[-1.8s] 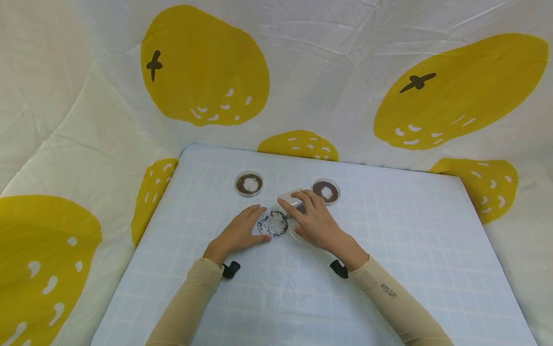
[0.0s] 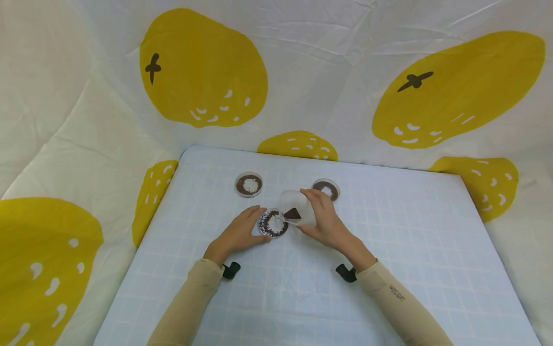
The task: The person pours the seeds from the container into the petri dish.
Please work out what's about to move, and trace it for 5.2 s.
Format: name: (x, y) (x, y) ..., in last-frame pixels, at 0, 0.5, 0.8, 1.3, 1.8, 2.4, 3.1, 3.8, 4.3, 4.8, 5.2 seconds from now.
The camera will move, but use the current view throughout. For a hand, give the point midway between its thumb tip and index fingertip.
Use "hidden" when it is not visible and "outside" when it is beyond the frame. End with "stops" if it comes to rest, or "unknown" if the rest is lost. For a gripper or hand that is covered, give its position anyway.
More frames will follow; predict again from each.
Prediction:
clear plastic seed container: (295, 207) (308, 202) (320, 199) (340, 196) (370, 194) (389, 196) stops
right hand: (299, 211) (315, 204) (326, 202) (349, 198) (382, 195) (401, 197) (400, 201) (400, 201) (358, 208) (329, 218) (319, 225)

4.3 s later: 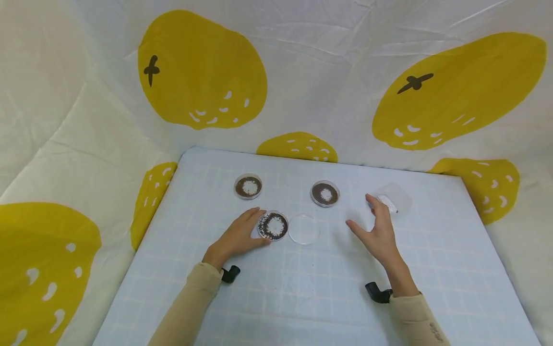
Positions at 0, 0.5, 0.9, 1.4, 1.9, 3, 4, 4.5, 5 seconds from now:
clear round petri dish lid: (302, 230) (302, 230) (302, 230) (302, 230) (303, 230) (301, 224) (294, 220) (285, 219) (280, 220)
right hand: (358, 211) (329, 221) (319, 228) (313, 233) (311, 234) (304, 222) (291, 220) (284, 218) (277, 218)

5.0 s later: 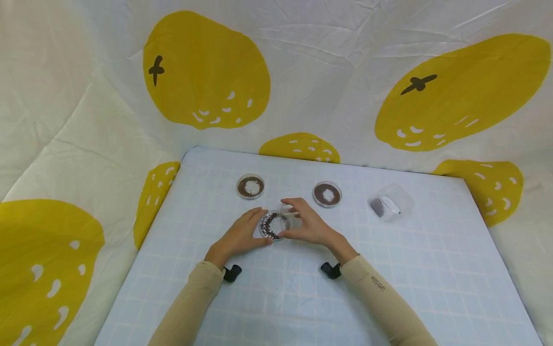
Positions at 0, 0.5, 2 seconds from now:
clear round petri dish lid: (283, 220) (279, 221) (272, 225)
right hand: (279, 218) (275, 220) (265, 223)

